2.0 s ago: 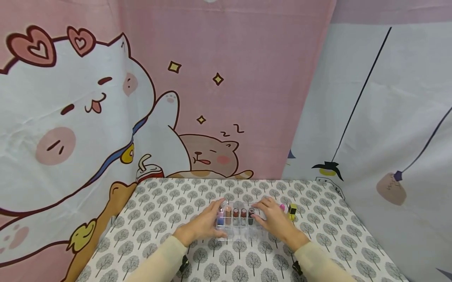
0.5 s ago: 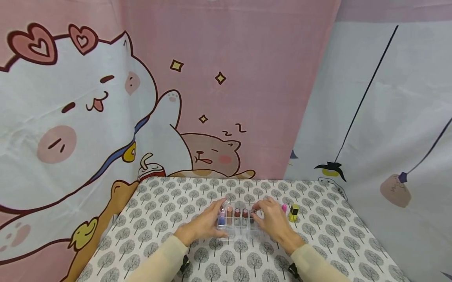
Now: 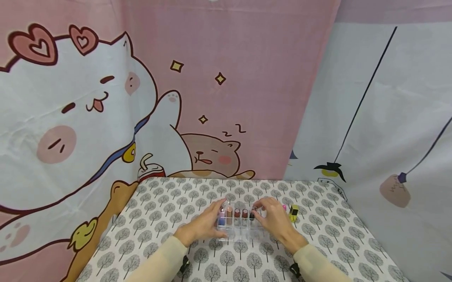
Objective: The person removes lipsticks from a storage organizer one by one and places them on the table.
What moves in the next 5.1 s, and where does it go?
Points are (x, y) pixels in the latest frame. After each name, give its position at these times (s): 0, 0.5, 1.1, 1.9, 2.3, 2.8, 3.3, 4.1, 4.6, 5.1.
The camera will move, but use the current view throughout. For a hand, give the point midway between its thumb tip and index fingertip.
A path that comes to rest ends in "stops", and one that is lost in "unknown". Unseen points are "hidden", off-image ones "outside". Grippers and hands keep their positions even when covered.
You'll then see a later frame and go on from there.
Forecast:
black lipstick: (252, 215) (253, 211) (265, 204) (289, 198) (298, 199) (305, 203) (302, 213) stops
right hand: (259, 210) (261, 206) (273, 198) (299, 193) (308, 192) (314, 198) (310, 206) stops

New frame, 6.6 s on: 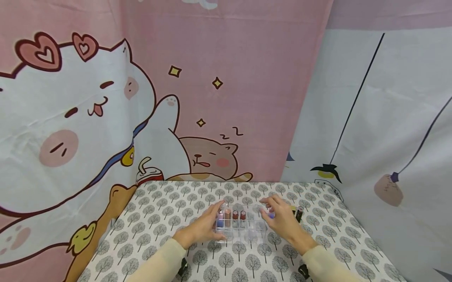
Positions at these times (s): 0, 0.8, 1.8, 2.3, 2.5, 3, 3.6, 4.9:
red-brown lipstick with silver base: (243, 217) (243, 217) (243, 216) (243, 216) (243, 216) (244, 215) (244, 212) (254, 211)
right hand: (266, 207) (249, 214) (248, 214) (248, 214) (249, 215) (249, 215) (249, 211) (260, 209)

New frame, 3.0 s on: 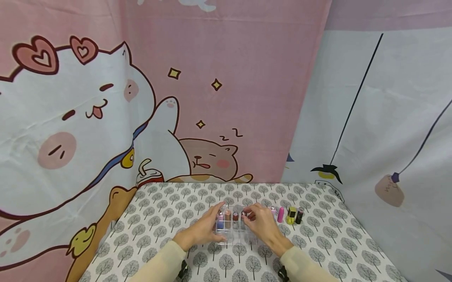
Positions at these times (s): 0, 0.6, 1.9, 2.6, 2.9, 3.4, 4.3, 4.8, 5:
red-brown lipstick with silver base: (244, 216) (244, 214) (253, 213) (267, 211) (271, 210) (278, 211) (277, 218) (276, 222) (276, 222)
right hand: (249, 216) (249, 213) (260, 210) (274, 209) (278, 209) (284, 210) (283, 219) (281, 223) (281, 223)

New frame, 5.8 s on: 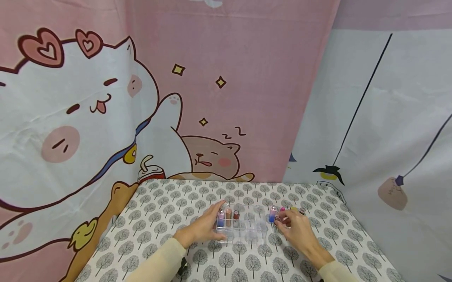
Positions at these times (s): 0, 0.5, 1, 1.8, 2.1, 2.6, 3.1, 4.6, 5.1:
right hand: (282, 221) (280, 216) (269, 213) (250, 213) (245, 215) (242, 215) (241, 216) (242, 216) (245, 213)

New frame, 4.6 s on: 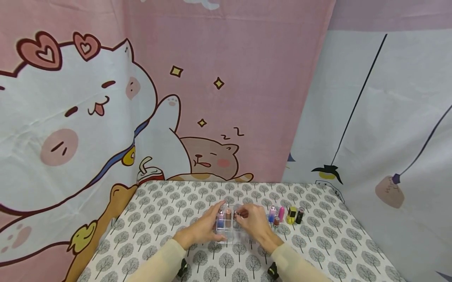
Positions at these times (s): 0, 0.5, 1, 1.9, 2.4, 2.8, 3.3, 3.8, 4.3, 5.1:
red-brown lipstick with silver base: (236, 215) (237, 213) (242, 210) (264, 205) (277, 203) (285, 203) (288, 208) (287, 215) (285, 224) (284, 223)
right hand: (242, 216) (244, 213) (248, 210) (272, 206) (284, 205) (292, 204) (296, 210) (294, 216) (292, 222) (292, 224)

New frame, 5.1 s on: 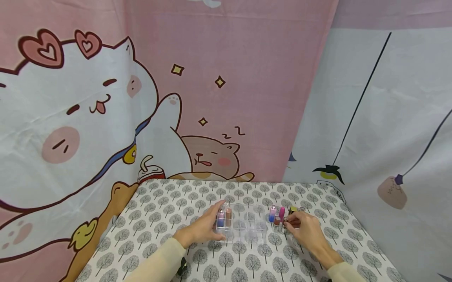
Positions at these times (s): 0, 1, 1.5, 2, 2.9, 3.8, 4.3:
right hand: (292, 224) (293, 216) (282, 213) (270, 208) (248, 209) (234, 213) (233, 214)

